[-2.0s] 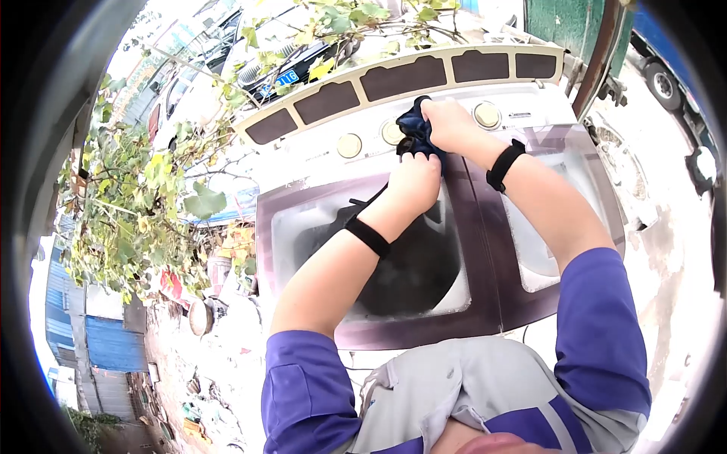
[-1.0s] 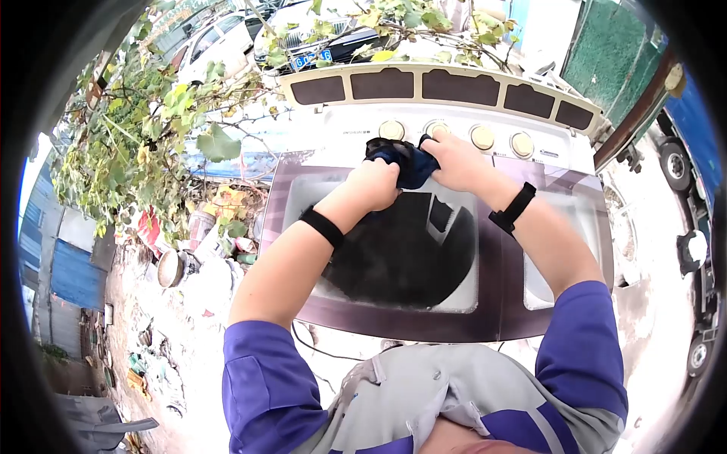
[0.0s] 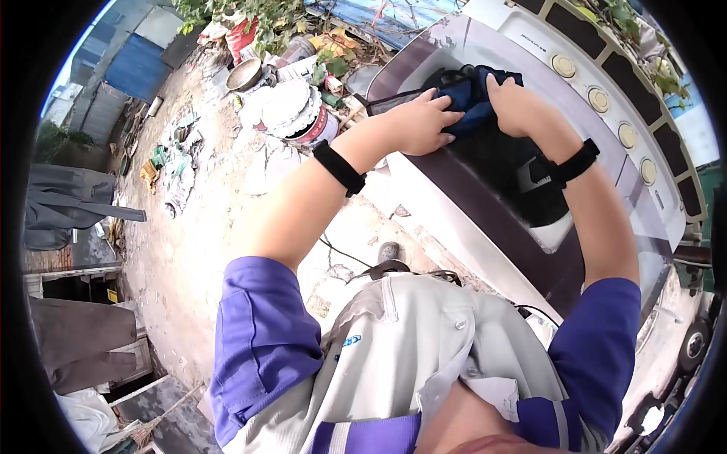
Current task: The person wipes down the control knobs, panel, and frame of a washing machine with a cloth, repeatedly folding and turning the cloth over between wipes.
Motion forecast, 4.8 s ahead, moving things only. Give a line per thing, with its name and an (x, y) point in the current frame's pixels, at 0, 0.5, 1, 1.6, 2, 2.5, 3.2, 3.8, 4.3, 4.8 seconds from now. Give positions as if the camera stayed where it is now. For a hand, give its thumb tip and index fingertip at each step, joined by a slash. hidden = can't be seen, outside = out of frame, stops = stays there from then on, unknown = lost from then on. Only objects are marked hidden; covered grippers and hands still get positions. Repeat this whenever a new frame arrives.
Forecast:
blue and gray cleaning cloth: (468, 98) (433, 109) (422, 90) (365, 11) outside outside (388, 36) (419, 19) (472, 6) (498, 40)
left hand: (448, 139)/(460, 115) (397, 135)/(409, 120) (370, 106)/(383, 90) (345, 9)/(356, 9) outside outside (386, 28)/(425, 44) (422, 8)/(438, 18) outside (455, 41)/(475, 32)
right hand: (511, 114)/(494, 80) (476, 127)/(484, 90) (442, 101)/(474, 86) outside outside outside (369, 58)/(388, 81) (426, 20)/(444, 25) (510, 37)/(516, 49) (495, 58)/(531, 67)

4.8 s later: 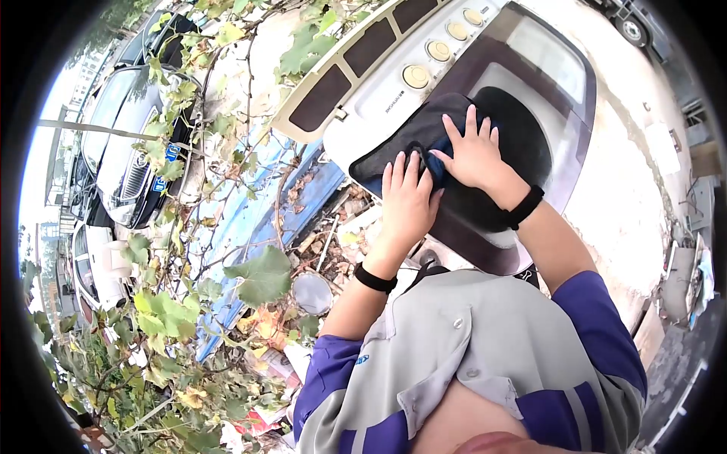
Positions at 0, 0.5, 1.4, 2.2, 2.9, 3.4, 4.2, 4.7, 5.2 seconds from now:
blue and gray cleaning cloth: (423, 143) (354, 205) (389, 198) (469, 72) (470, 63) (469, 67) (476, 76) (479, 78) (469, 47)
left hand: (440, 192)/(425, 167) (349, 242)/(355, 226) (378, 225)/(378, 207) (497, 125)/(480, 89) (504, 101)/(482, 81) (502, 114)/(484, 82) (517, 131)/(499, 97) (518, 130)/(504, 104) (505, 86)/(492, 60)
right hand: (441, 151)/(450, 116) (373, 215)/(364, 197) (406, 208)/(405, 186) (486, 73)/(495, 54) (471, 53)/(465, 46) (473, 55)/(467, 47) (473, 57)/(468, 47) (483, 61)/(471, 52) (471, 22)/(468, 23)

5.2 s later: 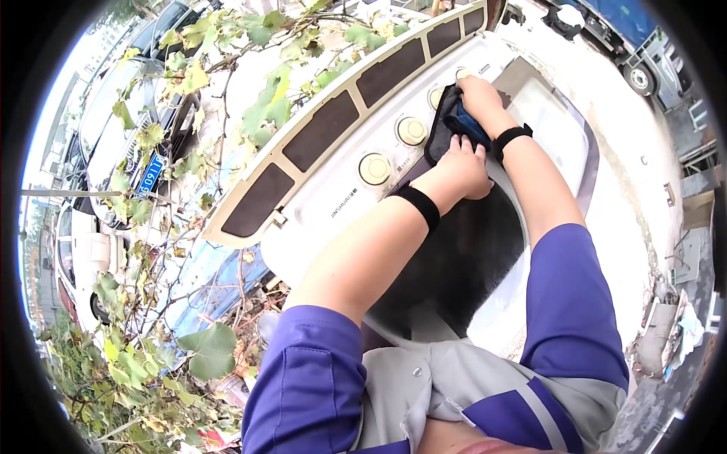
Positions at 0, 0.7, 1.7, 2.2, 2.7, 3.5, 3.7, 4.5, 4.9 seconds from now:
blue and gray cleaning cloth: (453, 123) (457, 151) (437, 143) (436, 175) (416, 199) (412, 162) (415, 173) (393, 173) (379, 205)
left hand: (485, 181)/(477, 144) (482, 220)/(480, 180) (470, 226)/(461, 176) (465, 244)/(458, 206) (418, 282)/(426, 247) (430, 247)/(435, 210) (424, 251)/(432, 215) (428, 241)/(403, 200) (387, 266)/(372, 248)
right hand: (463, 88)/(459, 88) (456, 126)/(453, 117) (427, 111)/(422, 107) (424, 145)/(432, 131) (429, 160)/(426, 127) (421, 129)/(414, 114) (416, 144)/(407, 132) (404, 174)/(415, 147) (392, 203)/(397, 184)

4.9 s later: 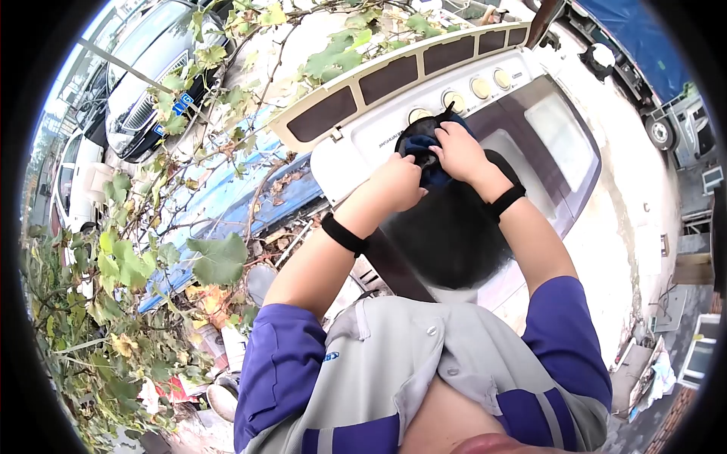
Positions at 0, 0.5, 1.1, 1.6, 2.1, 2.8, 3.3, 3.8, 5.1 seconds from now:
blue and gray cleaning cloth: (423, 145) (344, 166) (310, 188) (286, 208) (320, 199) (332, 210) (318, 202) (404, 167) (474, 106)
left hand: (420, 195)/(410, 178) (337, 204)/(339, 188) (322, 214)/(318, 206) (273, 207)/(274, 193) (284, 198)/(296, 197) (266, 211)/(265, 205) (225, 191)/(238, 190) (338, 158)/(335, 138) (464, 134)/(468, 128)
right hand: (432, 148)/(439, 135) (358, 165)/(357, 145) (321, 192)/(315, 182) (284, 186)/(272, 175) (362, 154)/(353, 149) (398, 188)/(389, 179) (407, 196)/(409, 185) (483, 152)/(488, 156) (492, 114)/(486, 95)

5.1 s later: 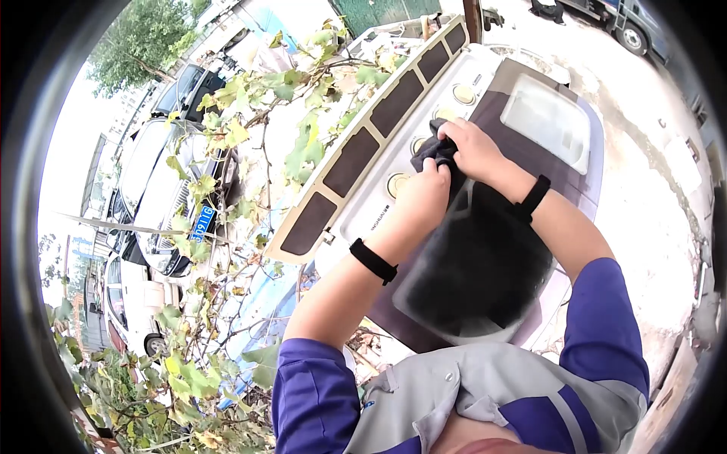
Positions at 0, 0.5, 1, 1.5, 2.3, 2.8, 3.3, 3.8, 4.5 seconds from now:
blue and gray cleaning cloth: (436, 153) (424, 136) (390, 147) (369, 175) (398, 150) (436, 147) (448, 176) (455, 141) (463, 144)
left hand: (436, 191)/(438, 181) (446, 174)/(424, 151) (388, 176)/(388, 173) (376, 228)/(379, 202) (406, 194)/(403, 172) (445, 181)/(442, 174) (455, 220)/(457, 207) (457, 186)/(460, 168) (447, 188)/(442, 175)
right hand: (460, 149)/(444, 134) (437, 125)/(429, 117) (402, 138)/(397, 128) (384, 165)/(376, 145) (410, 140)/(404, 118) (441, 133)/(434, 122) (455, 158)/(446, 147) (464, 120)/(462, 115) (457, 127)/(460, 108)

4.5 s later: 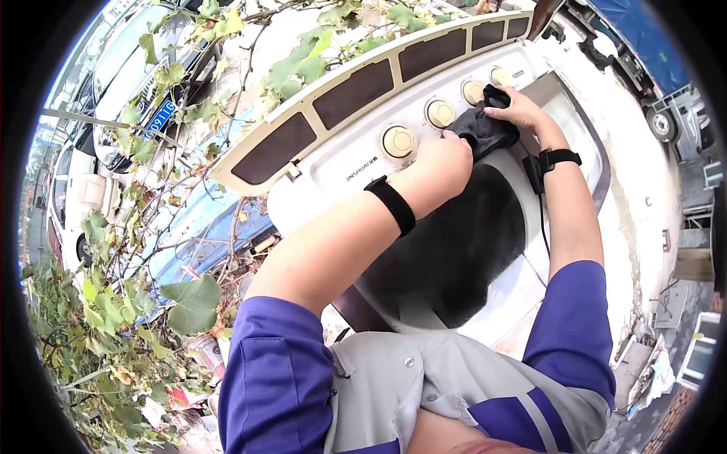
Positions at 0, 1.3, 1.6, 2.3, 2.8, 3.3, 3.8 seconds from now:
blue and gray cleaning cloth: (485, 128) (475, 130) (474, 130) (468, 138) (465, 137) (467, 129) (455, 143)
left hand: (453, 166)/(452, 149) (454, 160)/(451, 153) (454, 159)/(451, 154) (452, 185)/(452, 186) (452, 184)/(453, 181) (450, 166)/(451, 162) (445, 188)/(448, 177)
right hand: (484, 108)/(494, 92) (488, 115)/(482, 100) (489, 114)/(484, 106) (480, 114)/(472, 109) (471, 110)/(468, 109) (480, 105)/(479, 102) (469, 114)/(465, 109)

